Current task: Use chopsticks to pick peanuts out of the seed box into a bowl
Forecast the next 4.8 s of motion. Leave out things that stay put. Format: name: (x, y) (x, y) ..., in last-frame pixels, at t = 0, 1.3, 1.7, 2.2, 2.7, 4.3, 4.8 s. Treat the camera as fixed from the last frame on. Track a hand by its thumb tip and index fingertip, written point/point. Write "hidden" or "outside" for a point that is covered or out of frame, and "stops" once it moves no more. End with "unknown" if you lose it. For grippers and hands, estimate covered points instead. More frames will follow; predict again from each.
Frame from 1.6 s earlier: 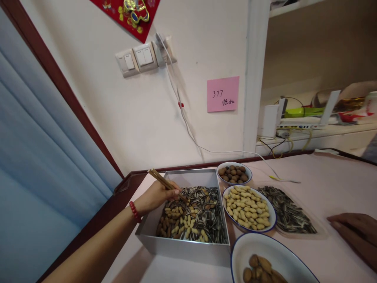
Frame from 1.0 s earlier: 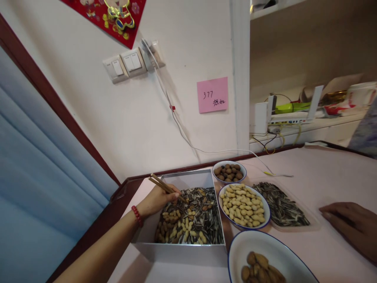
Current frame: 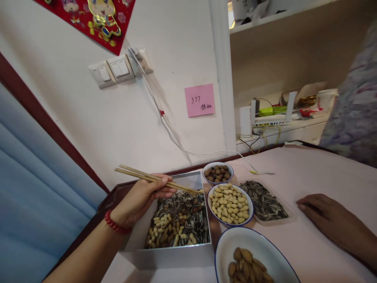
pair of wooden chopsticks: (158, 180) (158, 199) (156, 199) (154, 203) (151, 208) hidden hidden
left hand: (172, 179)/(173, 180) (174, 204)/(175, 206) (174, 205)/(175, 206) (170, 210)/(174, 211) (171, 216)/(174, 221) outside (121, 188)/(126, 187)

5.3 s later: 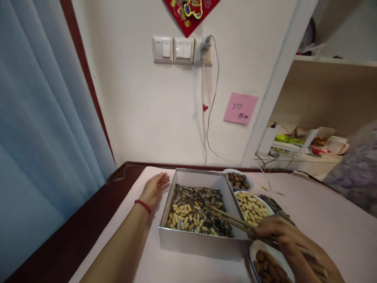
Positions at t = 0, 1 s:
pair of wooden chopsticks: (259, 236) (237, 216)
left hand: (164, 174)/(167, 174) (176, 179)/(175, 181)
right hand: (274, 235)/(256, 235) (251, 214)/(242, 220)

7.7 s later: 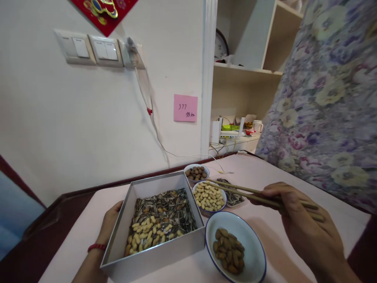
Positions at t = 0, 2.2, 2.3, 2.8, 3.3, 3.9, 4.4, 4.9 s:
pair of wooden chopsticks: (259, 197) (242, 193) (234, 197) (175, 223) (184, 215) (192, 211) (196, 196) (198, 198)
right hand: (283, 193)/(265, 194) (261, 187)/(246, 191) (254, 190)/(240, 194) (176, 203)/(179, 220) (186, 191)/(189, 209) (194, 188)/(196, 205) (199, 182)/(198, 194) (210, 182)/(204, 194)

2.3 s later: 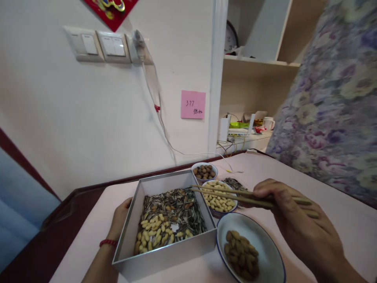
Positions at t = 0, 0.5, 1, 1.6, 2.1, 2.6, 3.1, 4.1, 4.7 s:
pair of wooden chopsticks: (250, 198) (185, 223) (195, 215) (203, 212) (206, 195) (209, 198) (274, 195) (198, 209) (255, 195)
pale peanut in shell: hidden hidden hidden (169, 216) (170, 211) (171, 210) (217, 184) hidden hidden
pale peanut in shell: hidden hidden hidden hidden (178, 220) (178, 220) (178, 220) (177, 221) (196, 189)
right hand: (274, 191)/(256, 195) (187, 203)/(189, 220) (196, 190)/(199, 209) (205, 187)/(206, 205) (210, 181)/(208, 193) (222, 181)/(215, 194) (301, 185)/(282, 189) (198, 197)/(203, 214) (283, 186)/(267, 190)

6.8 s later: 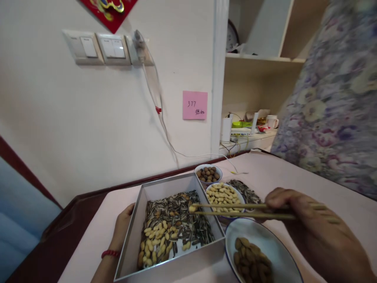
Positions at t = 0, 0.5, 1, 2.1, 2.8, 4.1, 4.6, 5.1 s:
pair of wooden chopsticks: (259, 211) (320, 218) (275, 211) (234, 217) (205, 223) (207, 222) (305, 199) (295, 202)
right hand: (291, 198)/(272, 206) (355, 213)/(324, 212) (314, 202)/(292, 204) (243, 202)/(235, 214) (209, 207)/(211, 223) (209, 206)/(212, 223) (338, 198)/(319, 194) (331, 195)/(305, 193)

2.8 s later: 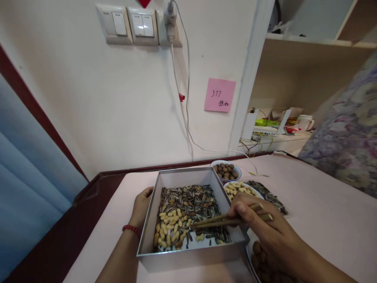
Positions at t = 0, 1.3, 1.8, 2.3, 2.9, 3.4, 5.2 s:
pair of wooden chopsticks: (230, 219) (233, 219) (365, 216) (353, 217) (222, 218) (222, 217) (319, 220)
right hand: (236, 204)/(235, 220) (238, 203)/(236, 221) outside outside/(372, 209) (225, 206)/(227, 224) (228, 200)/(227, 217) (375, 223)/(337, 217)

